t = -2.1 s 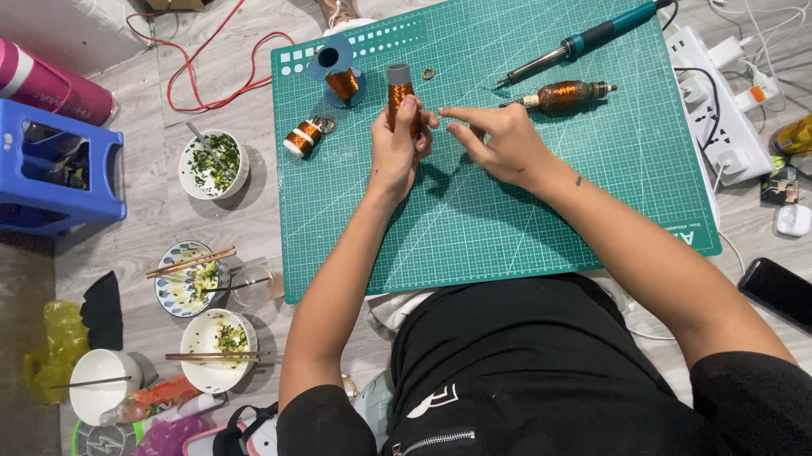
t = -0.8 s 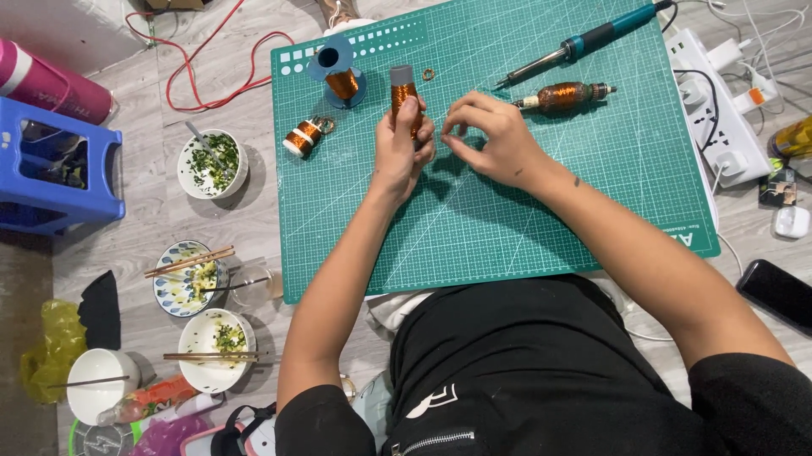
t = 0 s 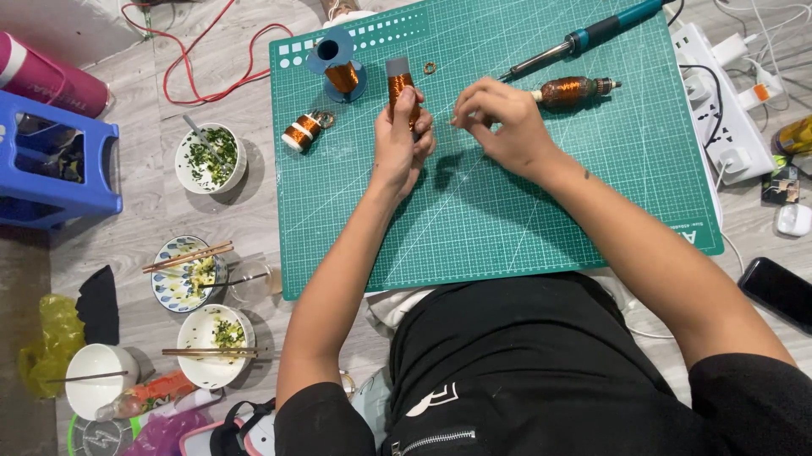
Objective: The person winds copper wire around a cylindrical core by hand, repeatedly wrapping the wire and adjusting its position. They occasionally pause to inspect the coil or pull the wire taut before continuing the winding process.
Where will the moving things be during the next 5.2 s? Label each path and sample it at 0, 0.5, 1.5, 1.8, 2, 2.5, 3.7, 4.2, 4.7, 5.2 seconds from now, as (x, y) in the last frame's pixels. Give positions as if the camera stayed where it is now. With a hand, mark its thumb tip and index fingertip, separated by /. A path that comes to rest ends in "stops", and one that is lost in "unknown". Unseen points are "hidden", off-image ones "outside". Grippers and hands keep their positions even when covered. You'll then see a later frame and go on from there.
right hand: (461, 122)/(461, 123) (473, 106)/(481, 104) (487, 100)/(473, 60) (477, 88)/(477, 81) (493, 95)/(480, 75) (488, 110)/(486, 96) (477, 117)/(473, 107) (483, 114)/(454, 96) (455, 126)/(457, 114) (454, 134)/(445, 120)

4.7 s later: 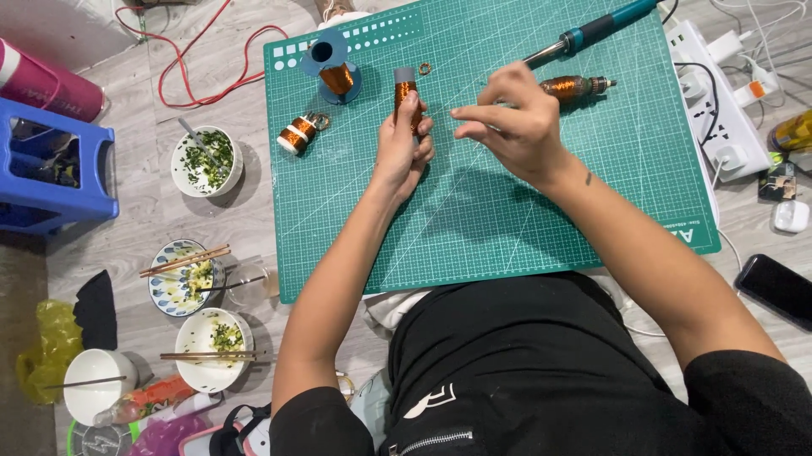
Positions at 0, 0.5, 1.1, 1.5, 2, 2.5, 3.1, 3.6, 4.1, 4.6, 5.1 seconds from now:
gray tube wound with copper wire: (406, 104) (405, 101) (370, 85) (227, 58) (198, 96) (424, 127) (426, 175) (424, 124) (435, 181) (410, 112) (435, 182)
left hand: (409, 91)/(422, 107) (407, 87)/(423, 104) (376, 75)/(387, 93) (237, 42)/(256, 64) (227, 96)/(226, 97) (442, 148)/(434, 114) (432, 189)/(420, 191) (438, 136)/(418, 137) (450, 186)/(427, 206) (435, 137)/(420, 131) (447, 198)/(428, 205)
right hand: (452, 125)/(453, 113) (450, 133)/(442, 119) (485, 172)/(461, 111) (490, 174)/(495, 192) (488, 217)/(477, 177) (438, 147)/(415, 134) (452, 153)/(450, 167) (449, 144)/(437, 154) (445, 145)/(446, 153) (450, 125)/(440, 130) (451, 149)/(454, 154)

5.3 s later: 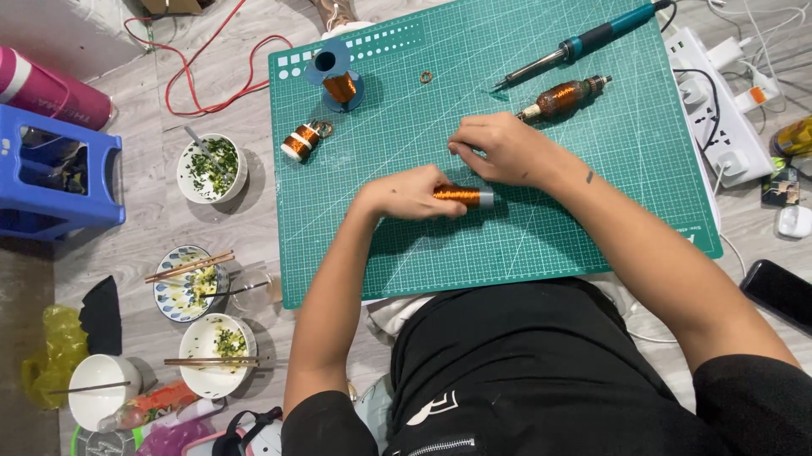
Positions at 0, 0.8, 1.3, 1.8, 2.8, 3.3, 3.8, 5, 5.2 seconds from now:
gray tube wound with copper wire: (454, 196) (445, 190) (432, 130) (443, 177) (441, 167) (436, 149) (426, 123) (440, 133) (446, 132)
left hand: (465, 209)/(443, 216) (457, 204)/(440, 213) (447, 149)/(435, 151) (453, 193)/(440, 197) (460, 169)/(430, 191) (453, 158)/(429, 173) (445, 121)/(431, 149) (458, 142)/(448, 152) (445, 114)/(451, 141)
right hand: (455, 143)/(463, 153) (456, 150)/(460, 155) (456, 145)/(455, 145) (460, 151)/(460, 157) (457, 151)/(461, 156) (460, 152)/(461, 155) (457, 150)/(453, 153) (456, 131)/(457, 130) (459, 127)/(459, 126)

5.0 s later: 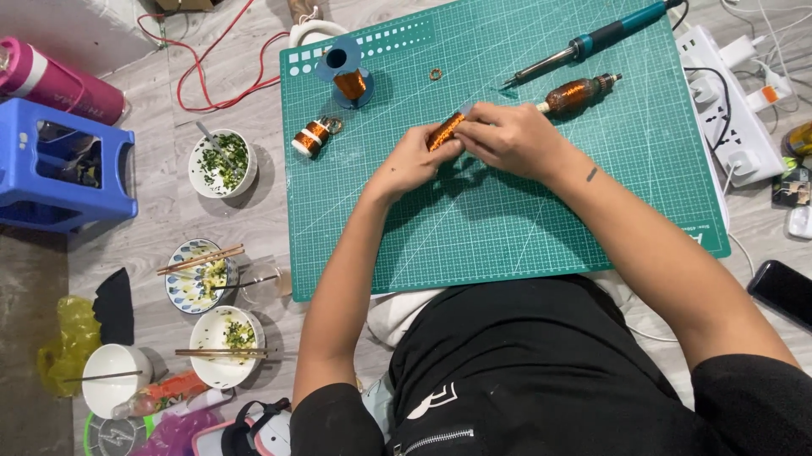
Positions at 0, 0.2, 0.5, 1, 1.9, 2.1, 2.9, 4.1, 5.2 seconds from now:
gray tube wound with copper wire: (444, 133) (450, 132) (442, 119) (428, 108) (418, 106) (415, 105) (423, 105) (380, 103) (406, 110)
left hand: (462, 142)/(452, 152) (449, 114)/(455, 140) (454, 109)/(455, 132) (444, 106)/(450, 102) (437, 104)/(437, 109) (435, 104)/(436, 106) (439, 104)/(443, 108) (401, 105)/(393, 120) (427, 117)/(421, 122)
right hand: (459, 131)/(461, 130) (463, 127)/(462, 126) (465, 123)/(466, 123) (472, 118)/(465, 103) (483, 109)/(474, 109) (484, 110)/(471, 115) (483, 105)/(478, 104) (449, 140)/(436, 152) (451, 150)/(440, 159)

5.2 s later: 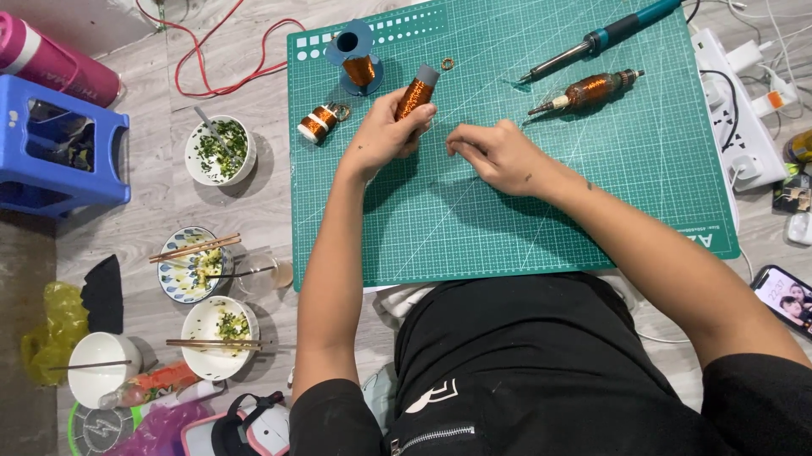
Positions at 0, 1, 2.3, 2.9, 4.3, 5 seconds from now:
gray tube wound with copper wire: (414, 101) (449, 144) (458, 181) (447, 116) (437, 112) (431, 115)
left hand: (435, 108)/(429, 113) (464, 165)/(456, 163) (462, 192)/(470, 188) (466, 135)/(461, 133) (465, 120)/(459, 118) (456, 125)/(453, 112)
right hand: (458, 143)/(447, 152) (456, 154)/(454, 154) (465, 141)/(464, 136) (472, 121)/(473, 122) (485, 116)/(481, 113) (497, 103)/(492, 99)

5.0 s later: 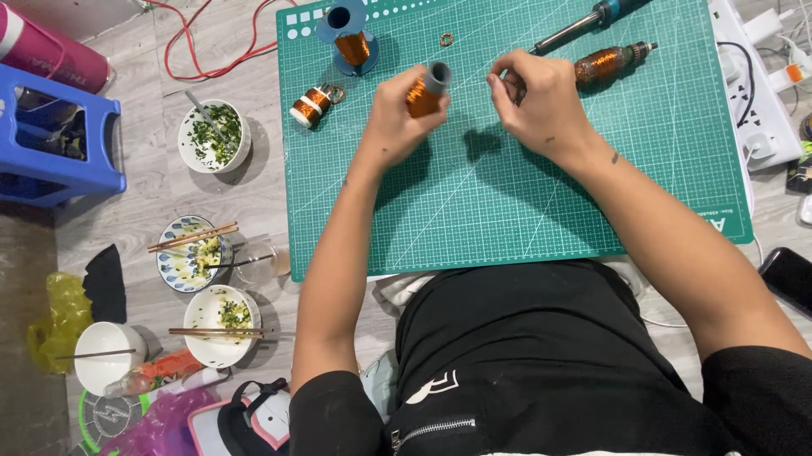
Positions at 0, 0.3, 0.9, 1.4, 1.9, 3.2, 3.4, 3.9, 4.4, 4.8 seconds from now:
gray tube wound with copper wire: (425, 96) (365, 68) (352, 65) (381, 74) (424, 105) (409, 104) (415, 108) (321, 91) (249, 139) (394, 143)
left hand: (451, 107)/(448, 92) (397, 62)/(395, 58) (385, 61)/(379, 57) (418, 78)/(407, 81) (457, 125)/(442, 123) (436, 128)/(424, 118) (443, 131)/(429, 126) (356, 109)/(354, 95) (289, 155)/(284, 154) (410, 167)/(416, 147)
right hand: (495, 82)/(490, 77) (482, 101)/(480, 83) (483, 96)/(483, 81) (485, 96)/(479, 89) (485, 101)/(475, 93) (479, 108)/(474, 45) (473, 106)/(467, 86) (463, 137)/(455, 143) (457, 131)/(452, 143) (459, 148)/(424, 82)

